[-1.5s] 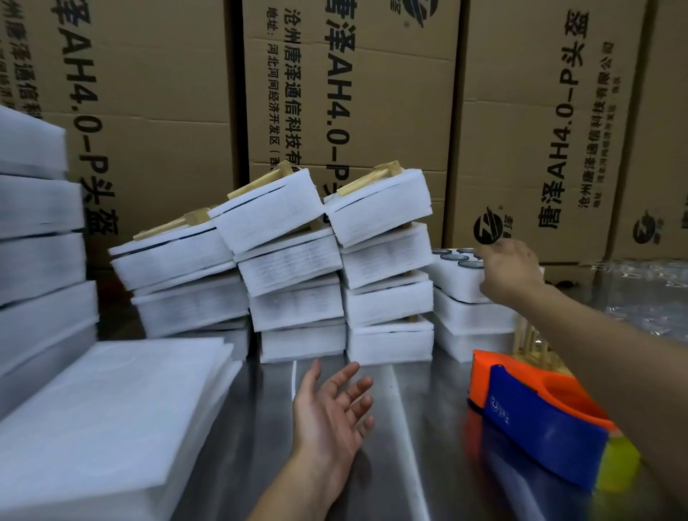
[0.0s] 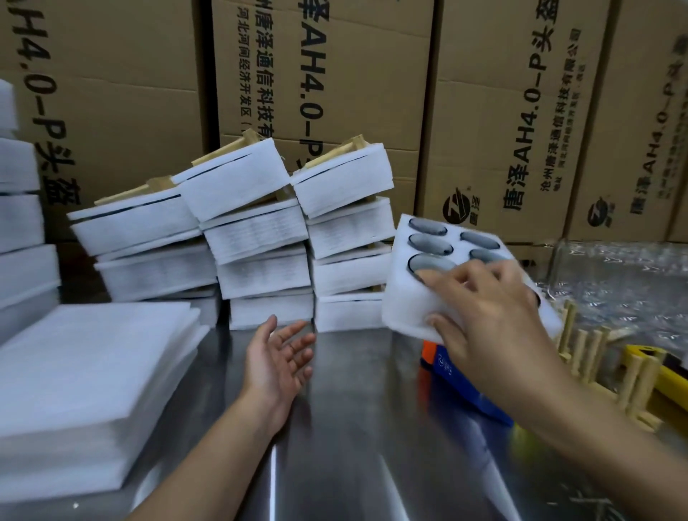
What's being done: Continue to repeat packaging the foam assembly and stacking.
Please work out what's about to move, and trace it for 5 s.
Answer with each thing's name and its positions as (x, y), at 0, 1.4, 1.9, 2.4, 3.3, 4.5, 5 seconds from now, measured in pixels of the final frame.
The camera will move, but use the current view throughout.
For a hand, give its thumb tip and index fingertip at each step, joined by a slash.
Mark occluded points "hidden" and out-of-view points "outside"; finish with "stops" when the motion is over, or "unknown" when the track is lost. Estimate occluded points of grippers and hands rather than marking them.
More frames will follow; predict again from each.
white foam tray with dark cups: (457, 281) (349, 428) (357, 435) (365, 442) (369, 466) (364, 475) (364, 475)
thin white foam sheet: (86, 360) (86, 360) (57, 362) (304, 344) (355, 379) (354, 389) (357, 387)
left hand: (279, 315)/(311, 323) (286, 321)/(293, 322) unknown
right hand: (432, 316)/(419, 272) (257, 401)/(284, 361) (153, 368)/(131, 355) (391, 358)/(371, 335) (447, 425)/(423, 412) (454, 423)/(430, 423) (598, 401)/(636, 381)

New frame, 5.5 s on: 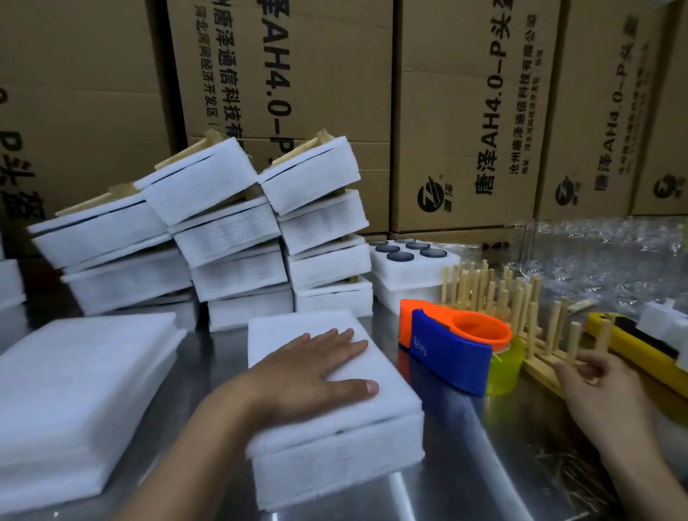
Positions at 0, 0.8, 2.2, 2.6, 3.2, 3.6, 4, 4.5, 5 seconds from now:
wooden three-peg rack: (559, 354) (343, 312) (364, 344) (361, 343) (356, 343) (344, 358) stops
blue and orange tape dispenser: (459, 347) (459, 347) (459, 347) (459, 347) (459, 347) (459, 347) (459, 347) (431, 334) (448, 287)
left hand: (377, 385)/(377, 335) (377, 385)/(382, 332) (272, 338)/(249, 321) (274, 339)/(268, 318) (274, 342)/(285, 324) (258, 351)/(269, 345) (277, 342)/(257, 322) (273, 338)/(257, 328) (279, 339)/(246, 311)
right hand: (556, 362)/(571, 356) (349, 301)/(353, 310) (377, 279)/(350, 292) (347, 320)/(325, 330) (344, 336)/(339, 313) (338, 341)/(331, 307) (347, 324)/(332, 302) (399, 338)/(423, 311) (477, 298)/(474, 300)

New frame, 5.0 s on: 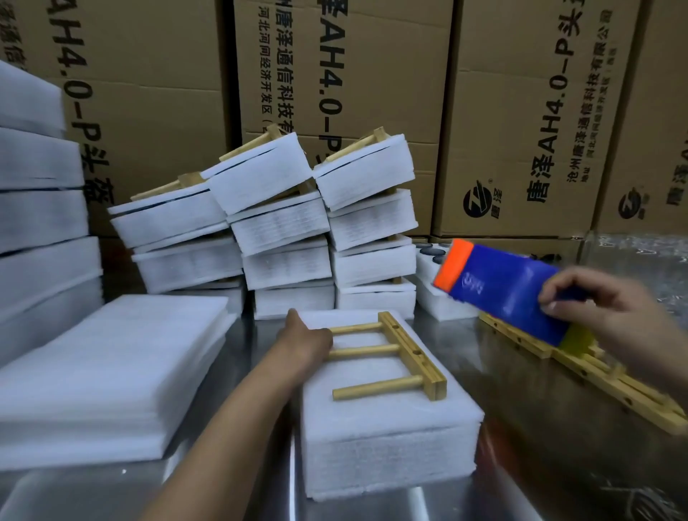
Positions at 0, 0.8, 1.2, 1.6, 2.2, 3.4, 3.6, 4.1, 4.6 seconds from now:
wooden three-peg rack: (396, 354) (400, 359) (400, 359) (400, 359) (400, 359) (400, 359) (400, 359) (400, 359) (424, 368)
blue and orange tape dispenser: (511, 294) (415, 277) (408, 279) (407, 279) (525, 279) (525, 358) (524, 357) (524, 358) (535, 353)
left hand: (326, 333)/(294, 302) (330, 282)/(341, 292) (333, 289)/(340, 298) (326, 298)/(333, 302) (191, 271)/(174, 298) (271, 362)/(283, 357) (289, 372)/(302, 337) (283, 345)/(282, 346) (426, 328)/(396, 298)
right hand: (542, 309)/(540, 310) (473, 266)/(463, 243) (468, 318)/(447, 238) (441, 296)/(442, 237) (571, 288)/(536, 216) (562, 378)/(540, 310) (557, 379)/(535, 314) (551, 372)/(532, 313) (562, 374)/(540, 311)

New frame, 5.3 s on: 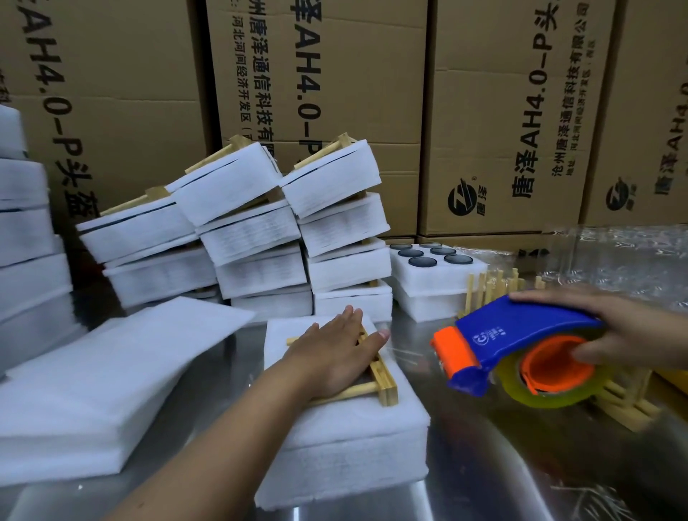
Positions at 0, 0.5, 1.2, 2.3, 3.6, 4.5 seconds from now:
white foam tray with dark cups: (344, 462) (344, 462) (344, 462) (344, 462) (363, 424) (319, 382)
thin white foam sheet: (344, 385) (344, 385) (344, 385) (344, 385) (359, 347) (317, 327)
wooden three-peg rack: (378, 376) (378, 377) (380, 376) (379, 375) (385, 333) (330, 315)
blue and orange tape dispenser: (521, 349) (465, 349) (472, 358) (503, 367) (512, 371) (512, 371)
left hand: (384, 330)/(363, 303) (383, 331)/(364, 303) (383, 332)/(364, 304) (385, 334)/(364, 304) (293, 279)/(313, 291) (274, 303)/(289, 311)
right hand: (567, 366)/(512, 295) (481, 344)/(427, 307) (488, 350)/(430, 317) (531, 439)/(499, 353) (408, 310)/(368, 311) (346, 310)/(342, 297)

